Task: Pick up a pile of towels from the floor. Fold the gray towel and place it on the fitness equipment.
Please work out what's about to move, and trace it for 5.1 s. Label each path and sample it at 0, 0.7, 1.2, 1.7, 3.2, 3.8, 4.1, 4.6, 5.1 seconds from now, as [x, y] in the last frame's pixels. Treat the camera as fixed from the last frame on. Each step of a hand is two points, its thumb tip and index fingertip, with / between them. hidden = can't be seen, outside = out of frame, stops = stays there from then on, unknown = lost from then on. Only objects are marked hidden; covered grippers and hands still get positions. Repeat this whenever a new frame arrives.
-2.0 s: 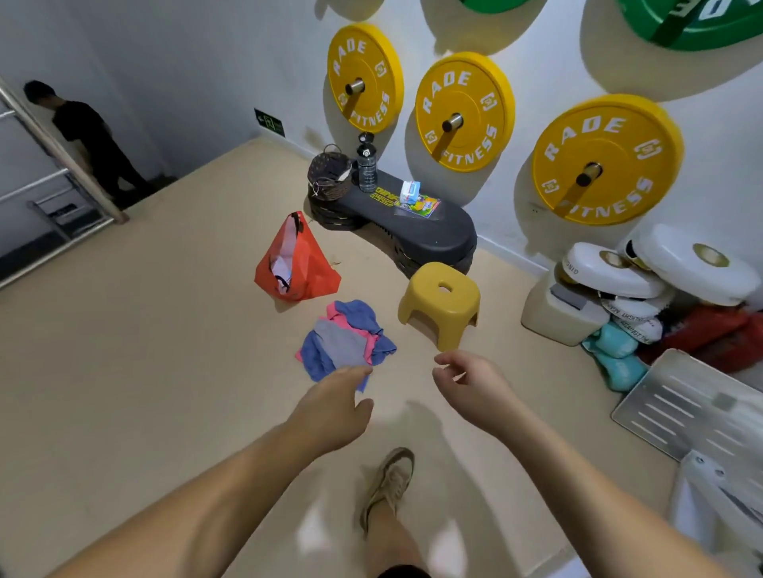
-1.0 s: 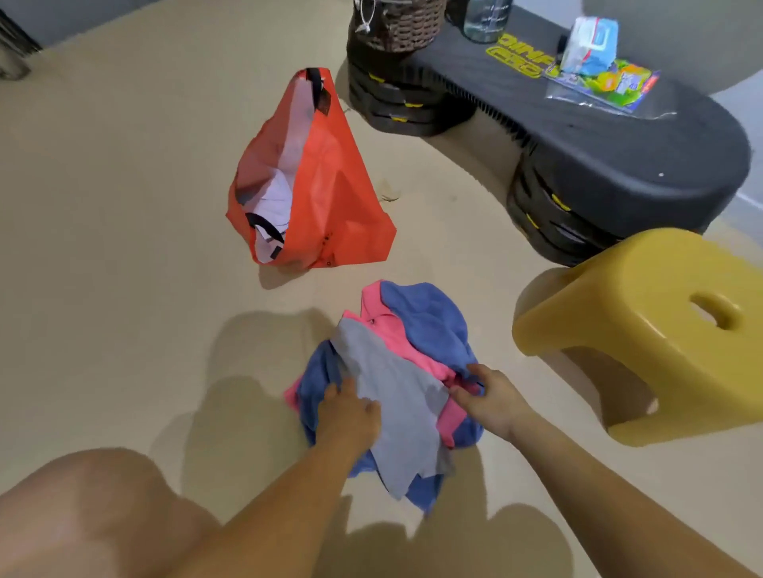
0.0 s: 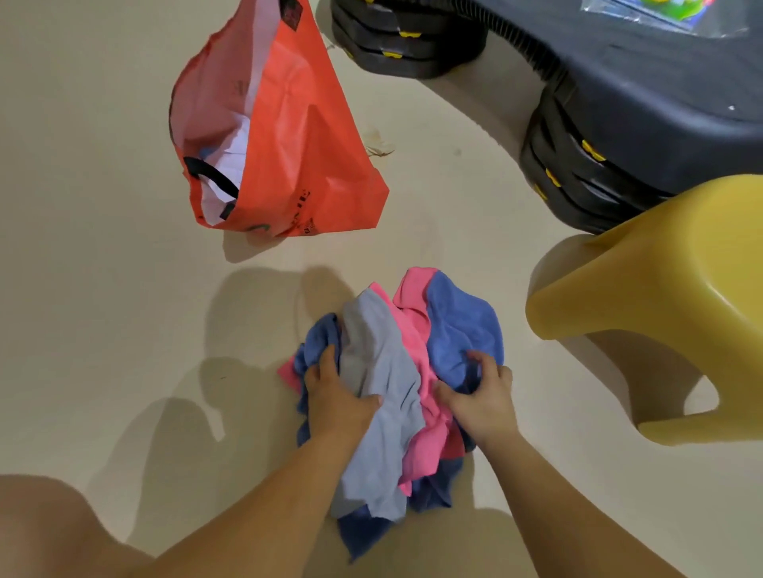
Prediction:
pile of pink and blue towels: [405, 387] [491, 381] hidden hidden hidden hidden hidden hidden hidden
gray towel: [379, 399] [454, 384] hidden hidden hidden hidden hidden hidden hidden
blue towel: [461, 328] [558, 316] hidden hidden hidden hidden hidden hidden hidden
left hand: [381, 397]/[337, 351] [518, 384]/[496, 314] unknown
right hand: [434, 383]/[457, 358] [544, 371]/[549, 334] unknown

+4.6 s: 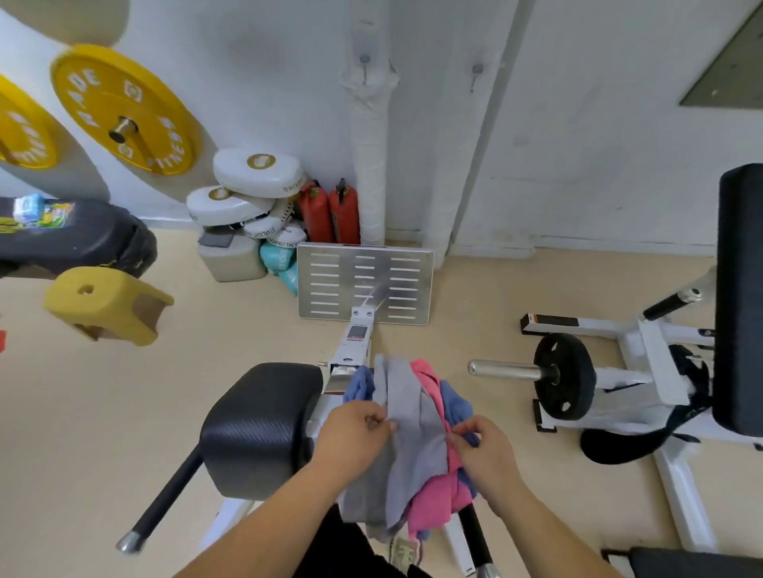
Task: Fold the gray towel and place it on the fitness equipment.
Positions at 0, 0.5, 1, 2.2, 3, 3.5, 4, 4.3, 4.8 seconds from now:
pile of pink and blue towels: [423, 447] [450, 457] [398, 446] [385, 483] stops
gray towel: [399, 443] [397, 439] [330, 469] [398, 408] [385, 536] [267, 502] [174, 470] [145, 473] [36, 571]
blue towel: [458, 415] [476, 402] [411, 406] [433, 470] stops
left hand: [391, 420]/[375, 437] [351, 387]/[361, 404] [291, 423]/[301, 442] [336, 346]/[293, 305] [373, 465]/[375, 453] [224, 469]/[225, 447] [14, 461]/[59, 440] outside [11, 506]/[21, 485]
right hand: [453, 444]/[453, 442] [475, 424]/[475, 409] [370, 446]/[368, 431] [414, 345]/[400, 356] [363, 452]/[377, 463] [233, 385]/[209, 409] [242, 349]/[224, 372] [216, 366]/[215, 391] [63, 461]/[40, 483]

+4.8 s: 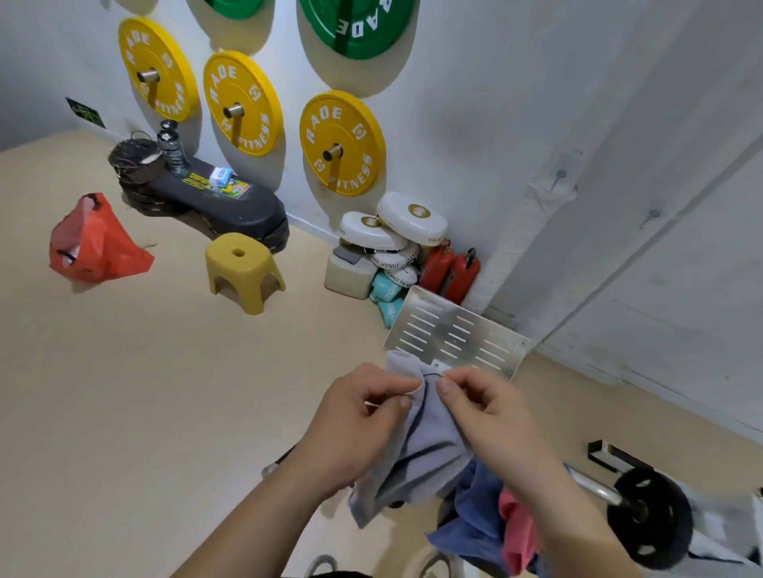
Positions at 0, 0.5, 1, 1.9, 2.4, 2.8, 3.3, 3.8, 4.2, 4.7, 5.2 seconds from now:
gray towel: [415, 443] [389, 430] [418, 421] [427, 449] [393, 474] [393, 473] [386, 481] [368, 433] [384, 418] [446, 409] [446, 402]
left hand: [403, 394]/[423, 383] [360, 351]/[370, 348] [379, 382]/[391, 375] [410, 386]/[407, 398] [408, 410]/[409, 405] [404, 407]/[415, 405] [409, 409]/[415, 402] [367, 344]/[377, 338] [318, 323]/[322, 321] [339, 309]/[353, 308] [343, 302]/[352, 304]
right hand: [440, 380]/[429, 387] [420, 421]/[439, 437] [419, 385]/[418, 388] [442, 398]/[446, 400] [423, 412]/[414, 405] [413, 413]/[407, 413] [432, 435]/[408, 408] [403, 453]/[424, 447] [474, 443]/[478, 450] [580, 384]/[567, 393] [575, 362]/[565, 378]

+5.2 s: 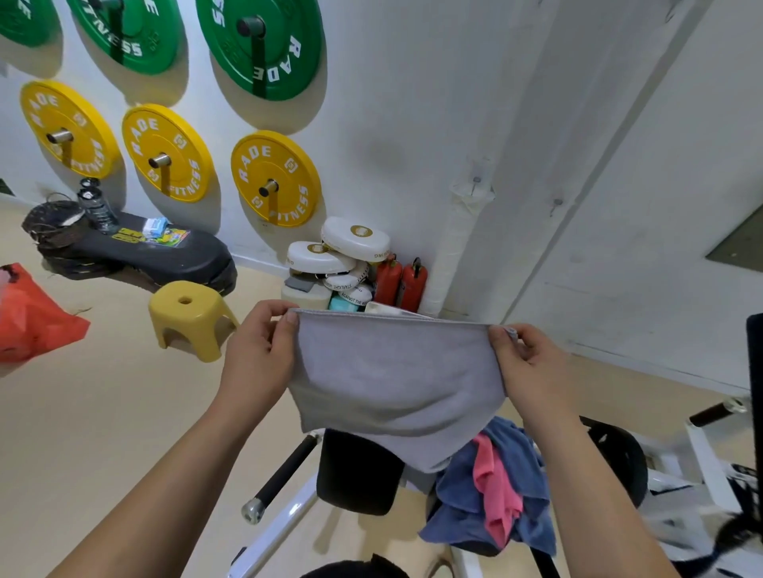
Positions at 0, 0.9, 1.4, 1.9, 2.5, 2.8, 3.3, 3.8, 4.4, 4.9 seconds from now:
gray towel: [397, 381] [378, 417] [359, 395] [364, 365] [358, 365] [386, 398] [396, 385] [398, 429] [379, 378] [369, 407]
left hand: [290, 311]/[299, 312] [375, 365]/[396, 361] [342, 320]/[344, 323] [337, 293]/[335, 297] [364, 323]/[371, 317] [356, 330]/[367, 323] [362, 344]/[369, 342] [377, 348]/[379, 350] [363, 328]/[369, 330] [333, 415]/[343, 413]
right hand: [495, 325]/[490, 340] [387, 358]/[383, 385] [397, 393]/[391, 370] [382, 439]/[376, 422] [418, 417]/[430, 388] [424, 363]/[410, 339] [436, 360]/[422, 355] [431, 362]/[429, 368] [414, 342]/[411, 339] [393, 430]/[386, 426]

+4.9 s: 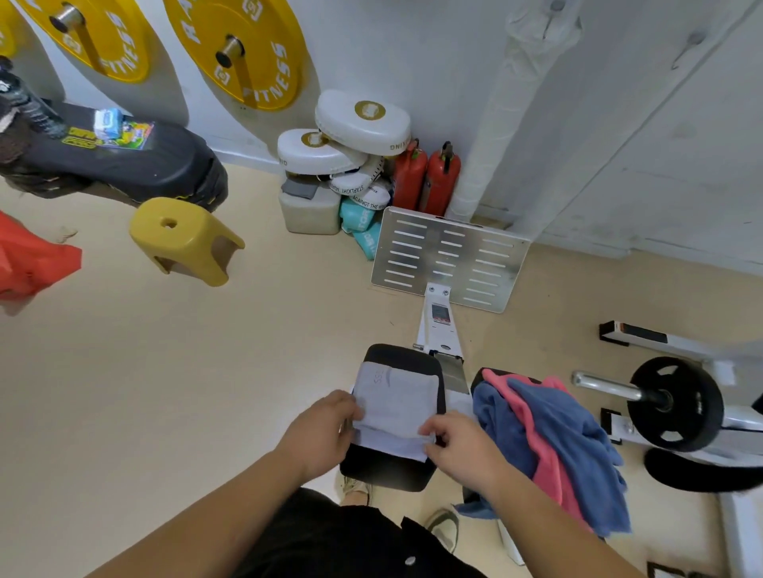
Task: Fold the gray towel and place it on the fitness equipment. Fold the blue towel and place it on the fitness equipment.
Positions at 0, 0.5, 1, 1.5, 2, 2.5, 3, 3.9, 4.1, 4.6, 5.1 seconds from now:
blue towel: [581, 450] [581, 450] [581, 450] [581, 450] [586, 448] outside outside outside outside outside outside
left hand: [348, 429]/[361, 424] [358, 403]/[358, 405] [377, 437]/[393, 398] [465, 444]/[466, 423] [574, 482]/[571, 471] [704, 509]/[670, 448] outside outside outside outside outside
right hand: [427, 444]/[418, 435] [423, 429]/[419, 426] [404, 438]/[413, 391] [501, 431]/[495, 408] [606, 480]/[619, 497] outside outside outside outside outside outside

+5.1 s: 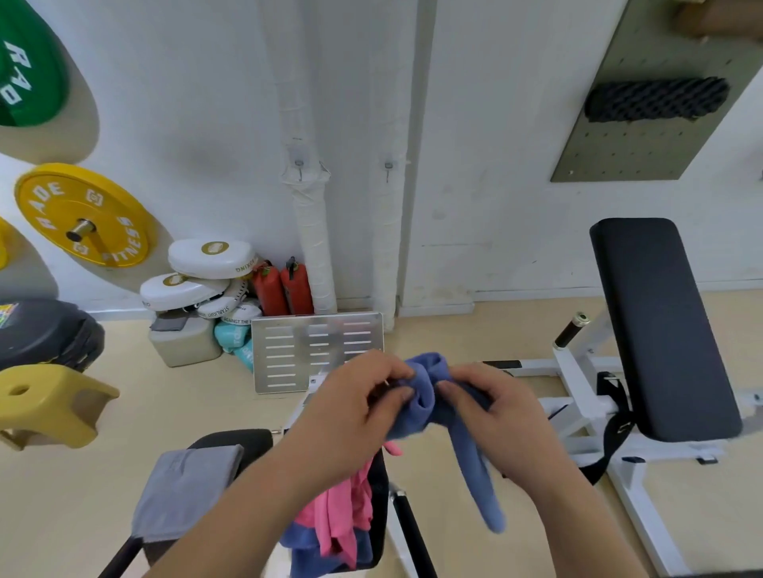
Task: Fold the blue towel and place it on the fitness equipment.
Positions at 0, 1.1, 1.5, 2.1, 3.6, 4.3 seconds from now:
blue towel: [439, 411] [348, 476] [341, 476] [331, 514] outside outside
left hand: [399, 388]/[418, 382] [291, 375]/[288, 384] [325, 407]/[324, 408] [317, 427]/[332, 410] outside outside
right hand: [447, 386]/[432, 390] [384, 377]/[378, 400] [356, 410]/[356, 408] [355, 447]/[340, 421] outside outside

